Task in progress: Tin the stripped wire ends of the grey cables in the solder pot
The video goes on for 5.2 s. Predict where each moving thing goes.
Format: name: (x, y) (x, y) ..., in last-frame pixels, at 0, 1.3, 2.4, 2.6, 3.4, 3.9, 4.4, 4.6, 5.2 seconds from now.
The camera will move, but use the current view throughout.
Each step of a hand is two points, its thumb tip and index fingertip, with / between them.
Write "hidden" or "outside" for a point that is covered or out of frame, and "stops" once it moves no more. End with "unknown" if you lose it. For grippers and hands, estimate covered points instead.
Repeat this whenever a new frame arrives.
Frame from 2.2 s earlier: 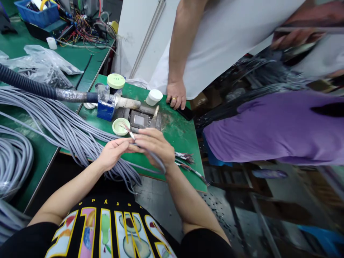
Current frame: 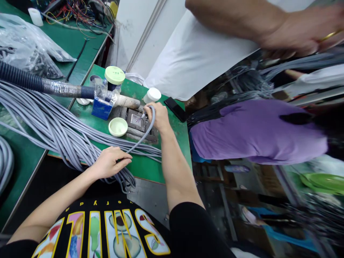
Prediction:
grey cable with stripped wire ends: (153, 117) (142, 175) (142, 183) (153, 178) (168, 152) (164, 155) (163, 161) (167, 153) (159, 142)
left hand: (131, 159)/(133, 159) (149, 171)/(147, 178) (136, 157)/(130, 158) (144, 159)/(137, 157) (133, 156)/(134, 155) (131, 148)/(132, 145) (141, 143)/(137, 143) (138, 152)/(137, 148) (131, 153)/(134, 154)
right hand: (144, 107)/(142, 109) (138, 178)/(139, 190) (134, 179)/(135, 187) (140, 174)/(134, 161) (146, 126)/(150, 134) (139, 133)/(143, 137) (142, 140)/(145, 145) (148, 125)/(152, 132) (141, 119)/(142, 122)

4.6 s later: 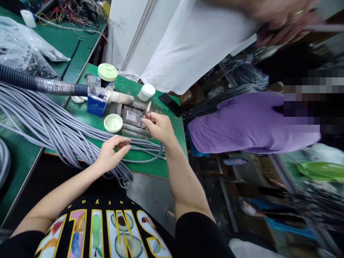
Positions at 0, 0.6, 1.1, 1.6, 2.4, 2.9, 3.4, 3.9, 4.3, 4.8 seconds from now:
grey cable with stripped wire ends: (161, 145) (155, 137) (154, 137) (155, 158) (157, 163) (156, 163) (204, 208) (169, 181) hidden hidden
grey cable with stripped wire ends: hidden hidden hidden hidden hidden hidden hidden hidden (166, 169) (153, 178)
left hand: (132, 146)/(131, 142) (126, 147)/(129, 148) (126, 147)/(130, 148) (133, 141)/(135, 140) (139, 143)/(137, 149) (140, 142)/(136, 144) (143, 152)/(144, 150) (141, 144)/(139, 143) (139, 177)/(136, 176) (156, 150)/(148, 146)
right hand: (141, 120)/(146, 126) (137, 115)/(137, 118) (137, 115)/(138, 119) (132, 137)/(129, 120) (132, 144)/(126, 126) (132, 144)/(126, 127) (238, 201)/(219, 190) (175, 185)/(160, 185) (181, 158)/(164, 160) (147, 163)/(141, 172)

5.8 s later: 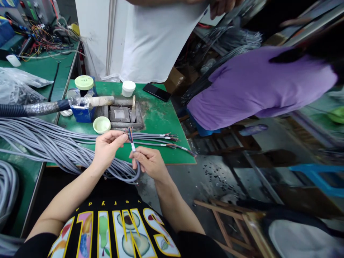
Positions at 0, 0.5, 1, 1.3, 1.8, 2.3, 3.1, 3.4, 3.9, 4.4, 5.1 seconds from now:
grey cable with stripped wire ends: (138, 164) (137, 163) (133, 167) (132, 167) (133, 166) (138, 161) (136, 162) (136, 162) (136, 159) (139, 159) (129, 139)
left hand: (130, 135)/(126, 136) (128, 144)/(129, 145) (123, 140)/(125, 142) (123, 143)/(122, 145) (126, 142)/(123, 144) (128, 140)/(126, 142) (125, 145)/(123, 143) (127, 144)/(123, 144) (122, 142)/(120, 142) (126, 140)/(120, 144) (104, 144)/(105, 141)
right hand: (131, 152)/(130, 160) (132, 149)/(129, 158) (127, 156)/(125, 165) (127, 157)/(126, 166) (128, 156)/(126, 165) (130, 145)/(129, 146) (125, 149)/(125, 152) (124, 148)/(124, 152) (125, 146)/(122, 142) (127, 139)/(127, 142) (102, 123)/(105, 126)

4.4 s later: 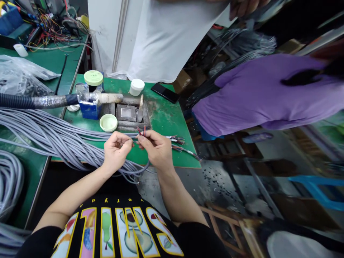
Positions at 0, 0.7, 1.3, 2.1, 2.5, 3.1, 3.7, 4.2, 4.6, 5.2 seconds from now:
grey cable with stripped wire ends: (148, 159) (135, 138) (135, 140) (142, 127) (140, 127) (142, 126) (143, 125) (145, 147) (146, 154) (140, 159)
left hand: (136, 139)/(129, 143) (111, 141)/(112, 138) (112, 141)/(115, 143) (112, 141)/(116, 142) (113, 141)/(116, 143) (113, 142)/(116, 143) (113, 141)/(115, 143) (132, 137)/(130, 130) (130, 136)/(130, 134) (135, 142)/(141, 144)
right hand: (137, 137)/(136, 141) (109, 120)/(111, 123) (106, 123)/(108, 125) (130, 111)/(130, 113) (130, 112)/(131, 114) (132, 112)/(132, 113) (128, 110)/(132, 116) (132, 129)/(135, 138) (133, 140)/(126, 132) (134, 148)/(127, 130)

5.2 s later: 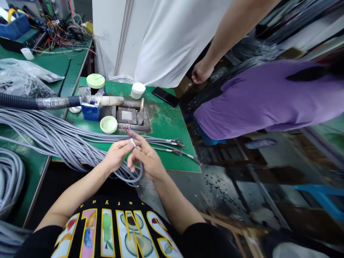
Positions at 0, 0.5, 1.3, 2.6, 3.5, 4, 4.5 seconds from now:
grey cable with stripped wire ends: (140, 161) (133, 172) (126, 159) (120, 112) (143, 100) (138, 102) (148, 117)
left hand: (134, 144)/(141, 146) (133, 158)/(138, 163) (116, 142)/(121, 145) (94, 136)/(98, 134) (94, 135)/(96, 130) (94, 133)/(96, 129) (97, 134)/(100, 130)
right hand: (133, 150)/(127, 132) (129, 142)/(127, 146) (121, 151)/(111, 151) (106, 115)/(106, 118) (134, 103)/(131, 106) (133, 101)/(131, 105) (137, 114)/(132, 113)

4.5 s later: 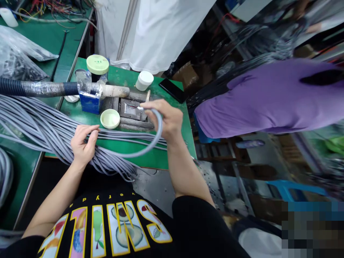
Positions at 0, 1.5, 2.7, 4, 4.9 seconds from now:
grey cable with stripped wire ends: (158, 116) (143, 178) (140, 176) hidden hidden
left hand: (96, 131)/(100, 127) (136, 165)/(139, 163) (136, 161)/(135, 164) (137, 143)/(137, 139) (133, 160)/(126, 156)
right hand: (145, 111)/(139, 109) (135, 170)/(133, 170) (135, 166)/(133, 166) (135, 187)/(132, 187) (129, 175)/(127, 173)

